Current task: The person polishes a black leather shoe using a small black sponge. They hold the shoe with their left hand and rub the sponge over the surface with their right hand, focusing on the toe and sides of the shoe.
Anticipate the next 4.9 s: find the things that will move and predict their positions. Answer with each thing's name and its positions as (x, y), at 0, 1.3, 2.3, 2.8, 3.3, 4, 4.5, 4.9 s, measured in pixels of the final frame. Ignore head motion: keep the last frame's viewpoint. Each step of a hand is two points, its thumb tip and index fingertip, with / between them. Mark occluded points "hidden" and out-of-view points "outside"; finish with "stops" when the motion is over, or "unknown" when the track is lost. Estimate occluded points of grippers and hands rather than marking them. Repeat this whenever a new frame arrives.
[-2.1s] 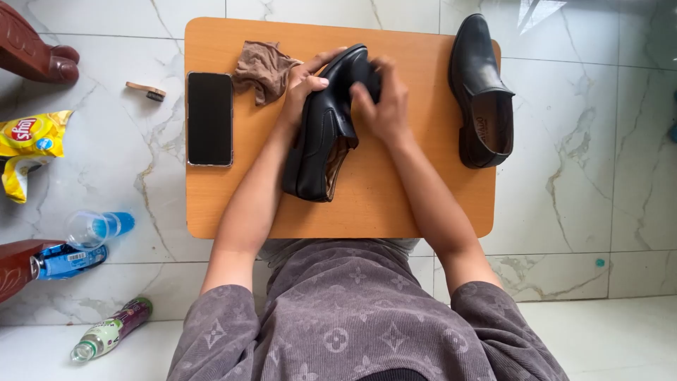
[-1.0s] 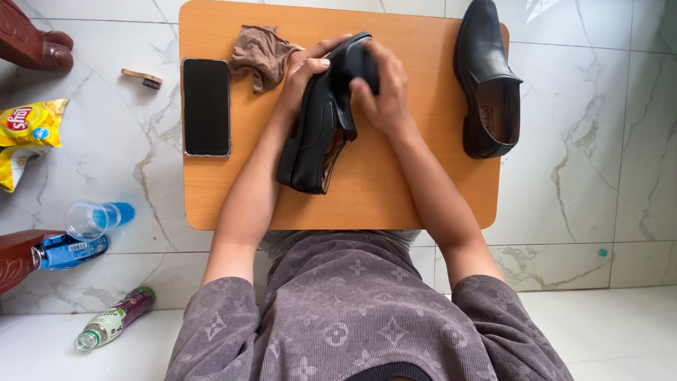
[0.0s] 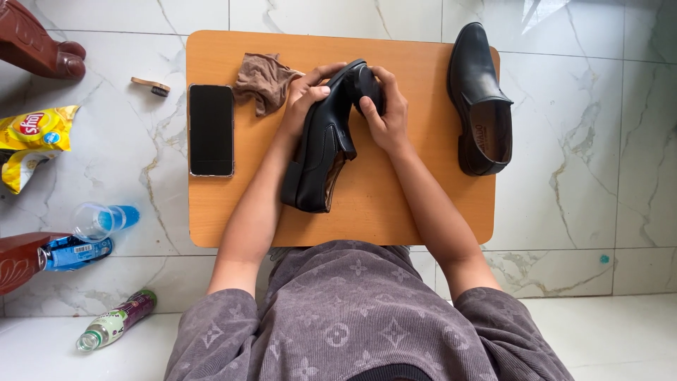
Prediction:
small black polishing sponge: (367, 89) (361, 94) (362, 96) (363, 92) (362, 92) (357, 97) (346, 114) (351, 108)
right hand: (360, 97)/(371, 69) (352, 99)/(367, 78) (351, 101)/(367, 78) (355, 97)/(370, 75) (351, 99)/(368, 73) (347, 106)/(364, 76) (336, 129)/(348, 91) (341, 118)/(355, 85)

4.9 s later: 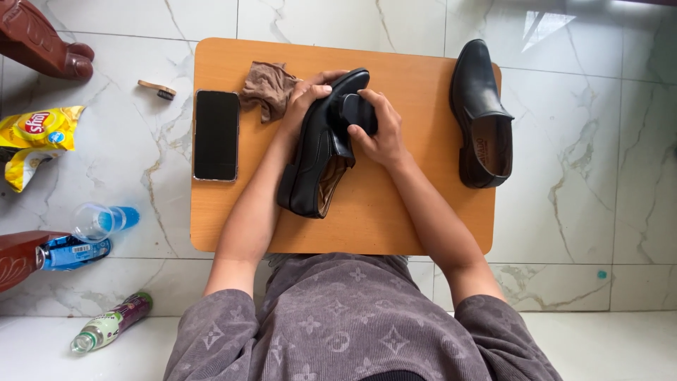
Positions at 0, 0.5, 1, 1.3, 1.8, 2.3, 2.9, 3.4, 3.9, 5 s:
small black polishing sponge: (357, 113) (360, 107) (365, 105) (363, 108) (366, 107) (362, 109) (365, 109) stops
right hand: (346, 123)/(361, 91) (346, 117)/(364, 85) (347, 117)/(368, 83) (345, 121)/(364, 86) (351, 118)/(367, 87) (351, 120)/(363, 88) (356, 117)/(363, 90) (356, 113)/(365, 94) stops

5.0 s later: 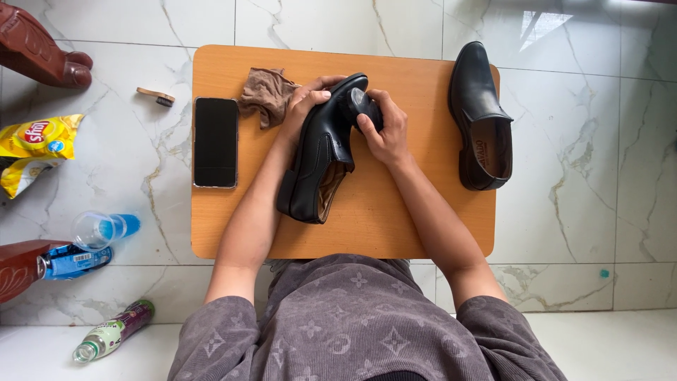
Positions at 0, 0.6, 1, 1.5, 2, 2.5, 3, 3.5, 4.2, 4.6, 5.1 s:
right hand: (357, 115)/(363, 95) (357, 116)/(364, 95) (356, 116)/(363, 95) (357, 119)/(363, 96) (356, 118)/(366, 95) (356, 116)/(365, 94) (355, 119)/(366, 95) (348, 126)/(358, 99) stops

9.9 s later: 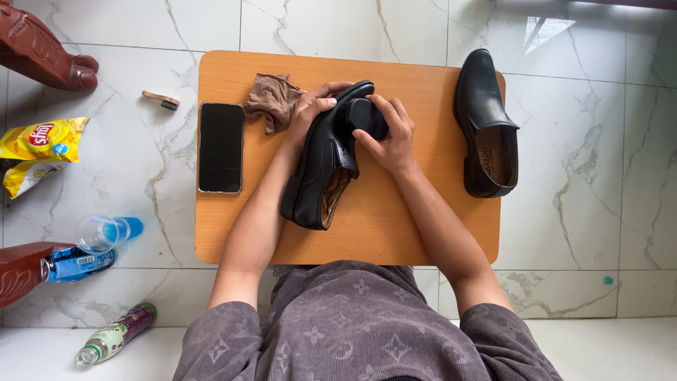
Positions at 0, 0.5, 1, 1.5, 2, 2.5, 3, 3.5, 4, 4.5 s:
small black polishing sponge: (367, 119) (368, 115) (377, 104) (370, 111) (371, 112) (372, 114) (367, 123) (367, 121) (360, 125) (368, 119)
right hand: (350, 130)/(366, 96) (348, 128)/(367, 93) (363, 115)/(380, 81) (354, 124)/(370, 87) (358, 128)/(373, 92) (358, 127)/(375, 91) (348, 138)/(368, 99) (349, 133)/(366, 98) (345, 138)/(361, 99) (355, 130)/(369, 93)

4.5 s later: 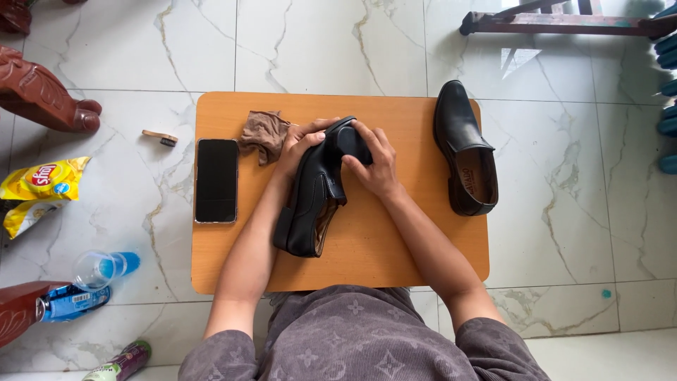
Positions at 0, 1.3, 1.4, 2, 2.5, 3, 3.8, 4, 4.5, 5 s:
small black polishing sponge: (352, 146) (340, 157) (334, 161) (359, 136) (363, 135) (351, 137) (341, 154) (348, 139) (337, 156) (339, 153)
left hand: (323, 140)/(338, 124) (323, 139)/(339, 123) (322, 137)/(338, 122) (323, 138)/(341, 122) (331, 151)/(344, 122) (335, 129)/(347, 110) (326, 124)/(341, 109) stops
right hand: (340, 157)/(352, 122) (334, 177)/(338, 132) (328, 180)/(334, 137) (346, 150)/(362, 114) (355, 150)/(365, 114) (343, 151)/(351, 115) (339, 175)/(335, 129) (344, 157)/(345, 117) (333, 171)/(337, 128) (333, 170)/(338, 128)

